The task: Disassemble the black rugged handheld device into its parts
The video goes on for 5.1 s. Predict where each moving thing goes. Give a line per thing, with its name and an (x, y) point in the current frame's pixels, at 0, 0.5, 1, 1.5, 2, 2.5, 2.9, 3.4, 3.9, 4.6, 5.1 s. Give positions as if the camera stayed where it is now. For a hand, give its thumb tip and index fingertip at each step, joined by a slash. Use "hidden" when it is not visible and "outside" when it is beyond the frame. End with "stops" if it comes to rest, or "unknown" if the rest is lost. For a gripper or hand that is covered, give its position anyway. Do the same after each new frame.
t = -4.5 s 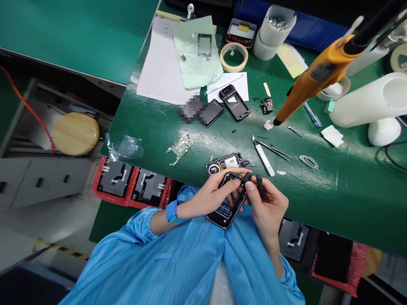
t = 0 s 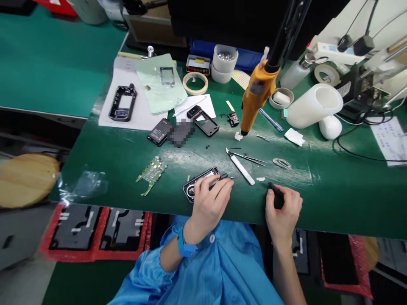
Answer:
white utility knife: (241, 168) (241, 168) (235, 162) (268, 173) (275, 171) (266, 170) hidden hidden hidden (272, 161) (259, 156)
tiny black and silver component: (232, 179) (238, 185) (227, 192) (249, 174) (260, 174) (256, 172) (255, 174) (253, 174) (253, 174) (247, 169) (237, 162)
left hand: (226, 187)/(233, 183) (233, 189)/(240, 186) (228, 195)/(226, 193) (255, 179)/(245, 172) (267, 176)/(258, 166) (263, 172)/(253, 164) (264, 174)/(252, 165) (262, 173)/(252, 165) (261, 174)/(250, 165) (257, 169)/(247, 162) (246, 160)/(234, 161)
right hand: (270, 191)/(270, 187) (249, 172)/(247, 165) (237, 165)/(231, 157) (269, 166)/(256, 170) (275, 169)/(263, 174) (267, 168)/(258, 174) (265, 167)/(259, 177) (263, 167)/(260, 177) (260, 169)/(260, 177) (268, 160)/(260, 155) (261, 166)/(254, 148)

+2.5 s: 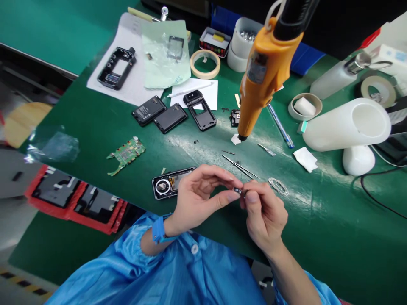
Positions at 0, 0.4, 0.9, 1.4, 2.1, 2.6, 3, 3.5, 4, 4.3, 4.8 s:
white utility knife: (244, 195) hidden hidden hidden (258, 185) (242, 174) (240, 184) hidden hidden hidden hidden
tiny black and silver component: (238, 191) (236, 192) (234, 192) (233, 191) (228, 183) (219, 170) (221, 172) (235, 196) stops
left hand: (241, 196)/(230, 181) (243, 198)/(230, 182) (241, 196)/(229, 182) (239, 197)/(227, 181) (236, 189)/(224, 176) (224, 173)/(209, 169) (225, 177)/(210, 172) (240, 201)/(223, 188) stops
right hand: (250, 191)/(237, 195) (247, 190)/(237, 198) (246, 189)/(239, 199) (243, 189)/(238, 200) (258, 181)/(249, 171) (244, 186)/(242, 160) (243, 191)/(234, 174) (244, 195)/(235, 201) (241, 195)/(233, 201) stops

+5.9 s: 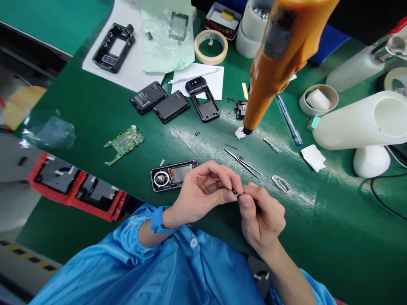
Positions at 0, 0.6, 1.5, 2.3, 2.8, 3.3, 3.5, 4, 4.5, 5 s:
white utility knife: hidden hidden hidden hidden hidden hidden hidden (270, 189) (266, 195) (279, 191)
tiny black and silver component: (235, 192) (236, 193) (236, 194) (235, 194) (235, 193) (235, 193) (235, 193) (233, 190) (238, 191) (248, 184)
left hand: (242, 196)/(229, 191) (241, 198)/(230, 188) (245, 197)/(227, 194) (243, 197)/(226, 194) (244, 195)/(226, 195) (243, 196)/(226, 193) (244, 197)/(225, 190) (240, 195)/(224, 185) (250, 196)/(229, 184) (235, 192)/(227, 208)
right hand: (243, 194)/(234, 198) (245, 196)/(236, 199) (245, 195)/(237, 200) (244, 195)/(235, 199) (242, 195)/(234, 198) (241, 196)/(233, 199) (241, 197)/(232, 201) (261, 186)/(257, 196) (238, 190)/(236, 185) (253, 186)/(246, 185)

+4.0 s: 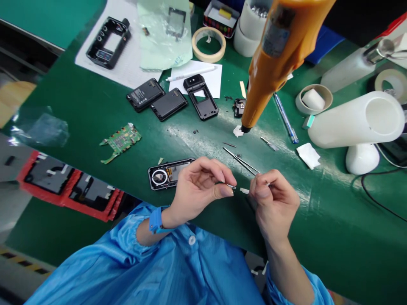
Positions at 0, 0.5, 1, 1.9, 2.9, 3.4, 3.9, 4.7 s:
white utility knife: (267, 186) (263, 190) (276, 187) (258, 193) (260, 192) hidden hidden hidden
tiny black and silver component: (231, 186) (237, 187) (246, 180) (230, 185) (234, 193) (231, 194) (232, 198) (232, 199)
left hand: (238, 192)/(222, 182) (249, 192)/(228, 180) (233, 189)/(225, 205) (230, 185)/(233, 193) (237, 200)/(238, 196) (235, 200)/(233, 199) (238, 210)/(230, 204) (234, 206)/(230, 203)
right hand: (259, 182)/(255, 193) (236, 186)/(235, 182) (252, 182)/(244, 182) (229, 185)/(227, 188) (231, 184)/(244, 188) (250, 194)/(233, 200) (239, 195)/(230, 200) (239, 194)/(230, 199)

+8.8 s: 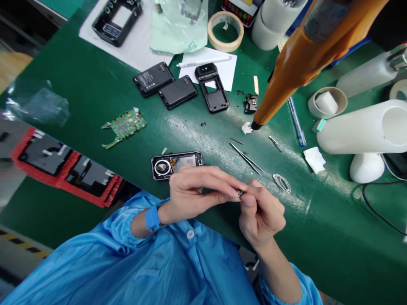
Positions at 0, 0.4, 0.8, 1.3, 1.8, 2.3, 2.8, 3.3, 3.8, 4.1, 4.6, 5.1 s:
left hand: (243, 202)/(237, 199) (244, 202)/(237, 199) (245, 202)/(237, 200) (244, 200)/(239, 198) (244, 201)/(238, 199) (245, 202)/(237, 199) (244, 201)/(238, 198) (244, 199)/(239, 198) (243, 200)/(239, 198) (245, 199)/(240, 196) (245, 199)/(239, 197) (243, 200)/(239, 187)

